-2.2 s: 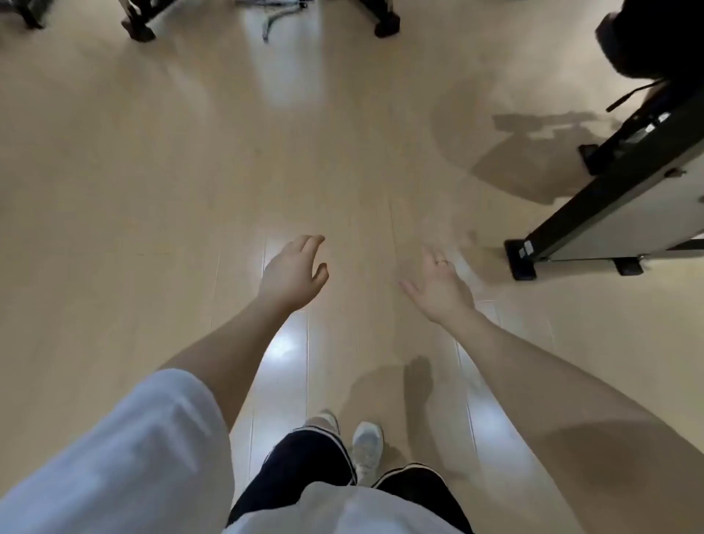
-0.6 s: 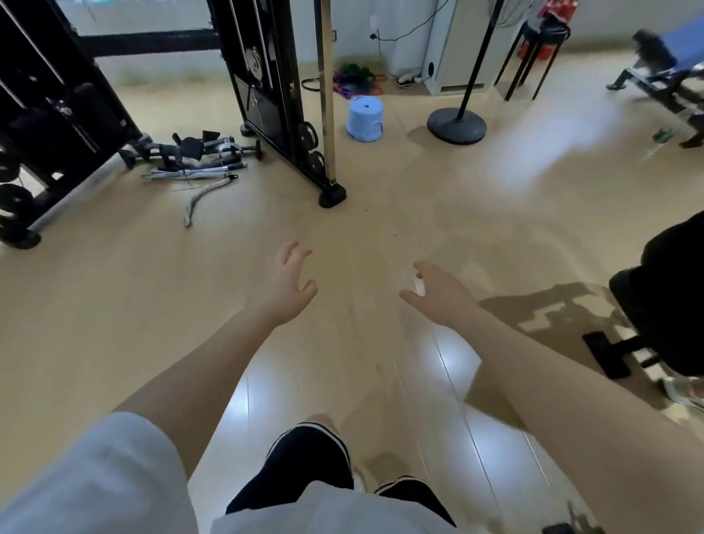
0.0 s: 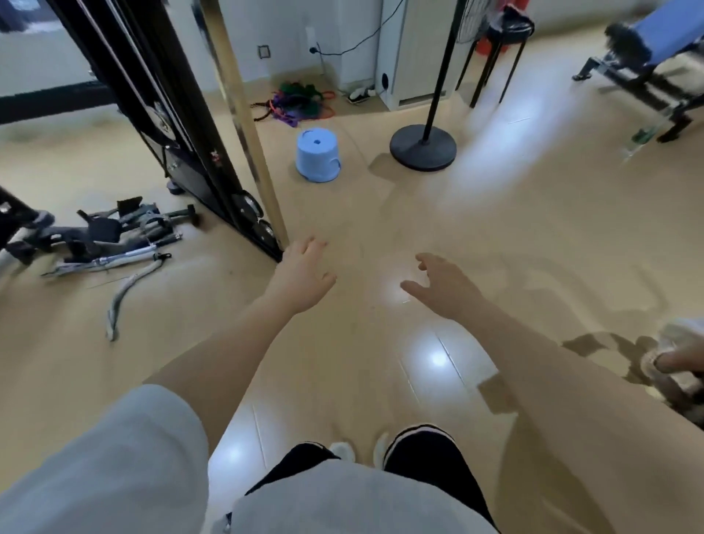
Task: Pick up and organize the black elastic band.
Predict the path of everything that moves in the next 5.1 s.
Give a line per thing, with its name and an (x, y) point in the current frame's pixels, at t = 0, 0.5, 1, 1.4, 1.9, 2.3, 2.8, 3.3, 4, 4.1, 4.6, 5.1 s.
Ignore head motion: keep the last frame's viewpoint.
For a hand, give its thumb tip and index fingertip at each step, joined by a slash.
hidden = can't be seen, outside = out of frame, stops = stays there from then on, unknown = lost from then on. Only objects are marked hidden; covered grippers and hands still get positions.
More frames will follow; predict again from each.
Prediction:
black elastic band: (261, 111) (261, 111) (261, 111) (261, 111) (261, 111) (261, 111) (261, 111) (261, 111) (246, 111) (244, 108) (233, 77) (251, 46)
left hand: (329, 268)/(323, 238) (382, 123)/(376, 107) (306, 65)/(294, 58) (274, 29)/(266, 25) outside outside outside/(181, 0) (228, 63)/(225, 68) (243, 116)/(244, 118) (243, 112)/(244, 113) (231, 78)/(235, 79) (240, 39)/(237, 39)
right hand: (402, 280)/(417, 254) (428, 130)/(436, 120) (349, 61)/(350, 59) (308, 25)/(311, 25) outside outside/(216, 5) outside/(218, 6) (248, 61)/(250, 67) (256, 105)/(255, 106) (254, 103)/(255, 106) (239, 74)/(237, 78) (246, 36)/(244, 36)

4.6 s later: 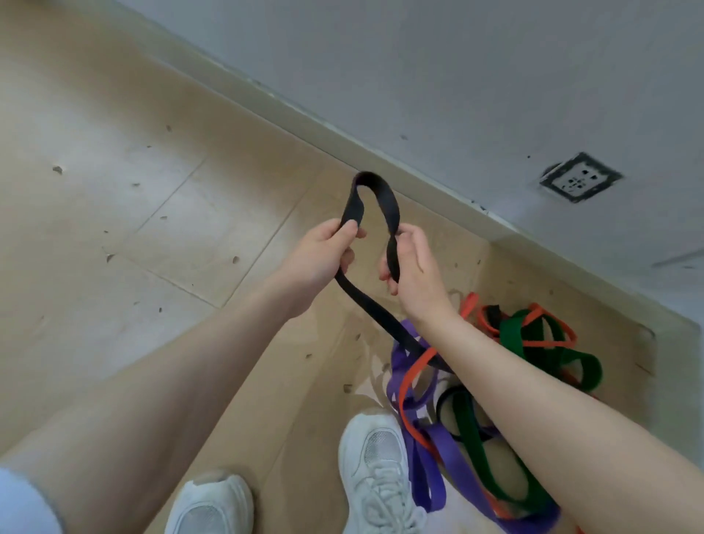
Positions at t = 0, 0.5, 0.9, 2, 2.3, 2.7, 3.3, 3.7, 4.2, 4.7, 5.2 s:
black elastic band: (374, 209) (662, 389) outside outside outside hidden hidden hidden hidden outside outside
left hand: (351, 219)/(367, 235) outside/(660, 225) unknown
right hand: (400, 231)/(387, 227) outside unknown

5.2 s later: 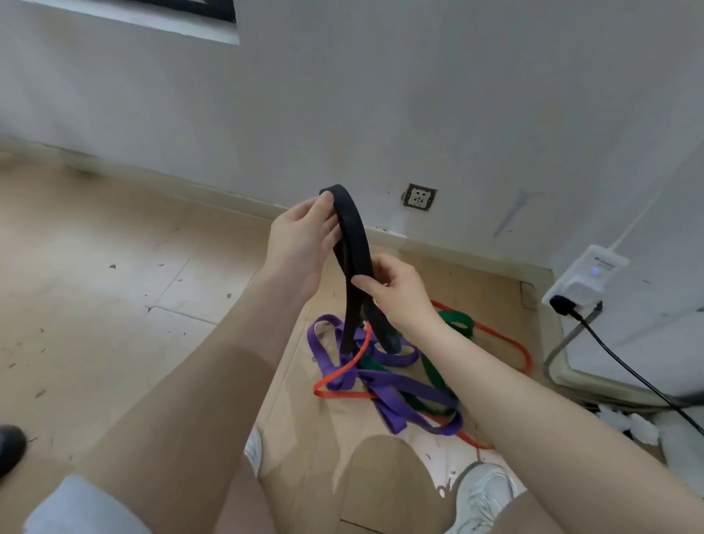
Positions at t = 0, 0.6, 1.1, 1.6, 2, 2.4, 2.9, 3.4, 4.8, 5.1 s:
black elastic band: (355, 264) (356, 213) (340, 246) (351, 247) (341, 252) (361, 232) (338, 271) (318, 261) (346, 248) (353, 242)
purple elastic band: (374, 380) (374, 380) (374, 380) (374, 380) (374, 380) (374, 380) (374, 380) (354, 349) (361, 325) (376, 333)
left hand: (329, 199)/(337, 199) (354, 219)/(357, 200) (324, 224)/(331, 220) (351, 224)/(352, 221) (314, 183)/(317, 185) (371, 232)/(371, 221) (342, 239)/(333, 232) (325, 237)/(315, 229) (337, 242)/(341, 238) (351, 248)/(346, 235)
right hand: (353, 274)/(351, 265) (357, 112)/(356, 125) (341, 176)/(339, 165) (354, 166)/(347, 163) (341, 304)/(337, 286) (354, 197)/(358, 212) (381, 278)/(372, 277) (368, 331)/(372, 305) (362, 261)/(361, 263) (371, 256)/(405, 245)

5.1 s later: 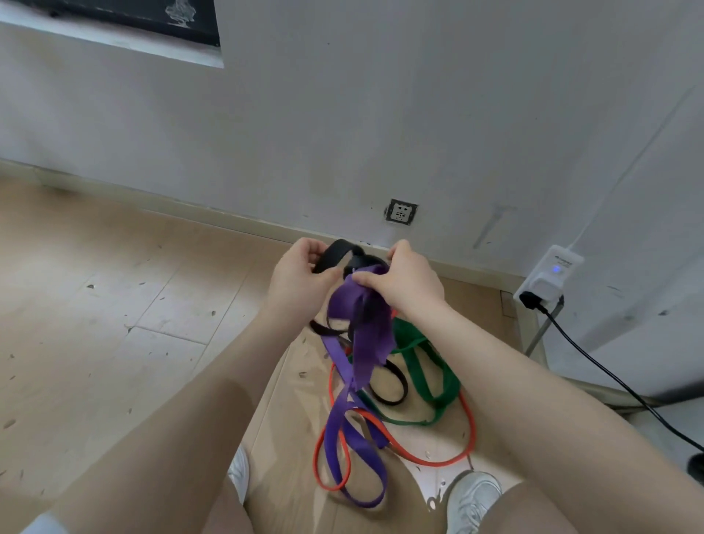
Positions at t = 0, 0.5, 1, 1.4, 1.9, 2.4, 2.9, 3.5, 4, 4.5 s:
black elastic band: (339, 259) (348, 307) (397, 238) (444, 153) outside (519, 111) (460, 159) (416, 195) (400, 253) (389, 239)
purple elastic band: (363, 347) outside stops
left hand: (336, 264)/(331, 252) (326, 265)/(355, 257) (351, 193)/(348, 194) outside unknown
right hand: (356, 271)/(388, 260) (356, 303)/(349, 260) (421, 210)/(423, 194) outside unknown

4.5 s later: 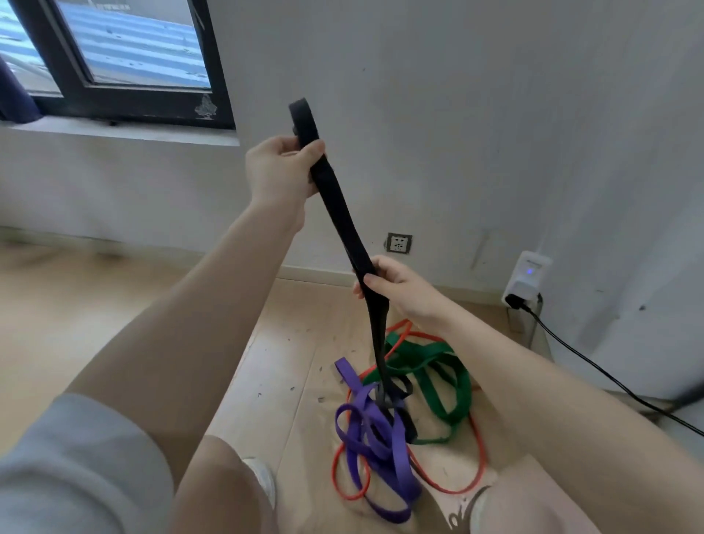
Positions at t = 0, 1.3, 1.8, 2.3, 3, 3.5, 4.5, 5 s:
black elastic band: (361, 259) (368, 261) (375, 300) (359, 293) (361, 299) (371, 310) (379, 322) (377, 330)
left hand: (320, 145)/(316, 145) (358, 159)/(350, 151) (359, 202)/(381, 198) (350, 189)/(333, 184) (355, 224)/(355, 212) (366, 221)/(363, 219) (370, 239)/(380, 223) (374, 259)/(378, 237)
right hand: (364, 279)/(353, 277) (385, 160)/(375, 165) (375, 206)/(374, 204) (358, 231)/(358, 220) (359, 223)/(350, 214) (363, 232)/(351, 216) (392, 227)/(383, 213) (370, 230)/(363, 213)

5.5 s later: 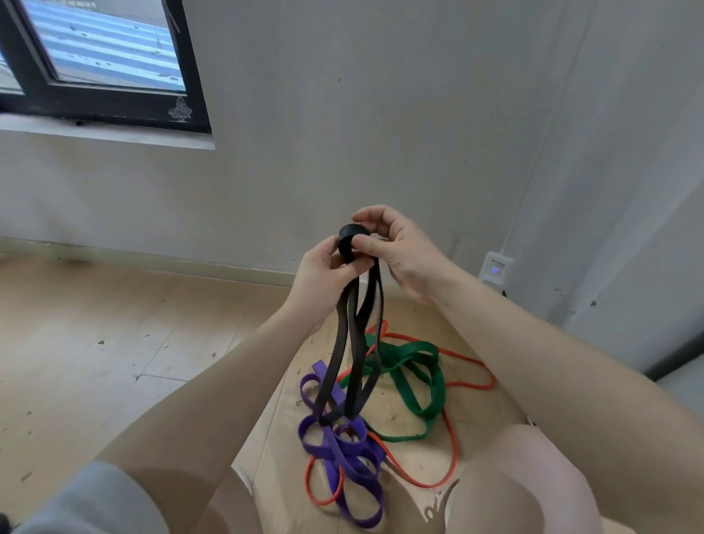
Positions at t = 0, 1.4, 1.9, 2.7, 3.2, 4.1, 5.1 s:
black elastic band: (353, 319) (349, 292) (342, 276) (341, 284) (338, 299) (348, 289) (335, 300)
left hand: (369, 257)/(370, 238) (356, 220)/(353, 224) (344, 210)/(347, 200) (317, 192)/(321, 194) (347, 220)/(353, 217) (304, 207)/(308, 201) (289, 296)/(293, 298)
right hand: (353, 240)/(353, 220) (327, 303)/(349, 266) (350, 280)/(340, 265) (343, 309)/(342, 284) (341, 281)/(342, 257) (357, 330)/(361, 315) (363, 297)/(353, 292)

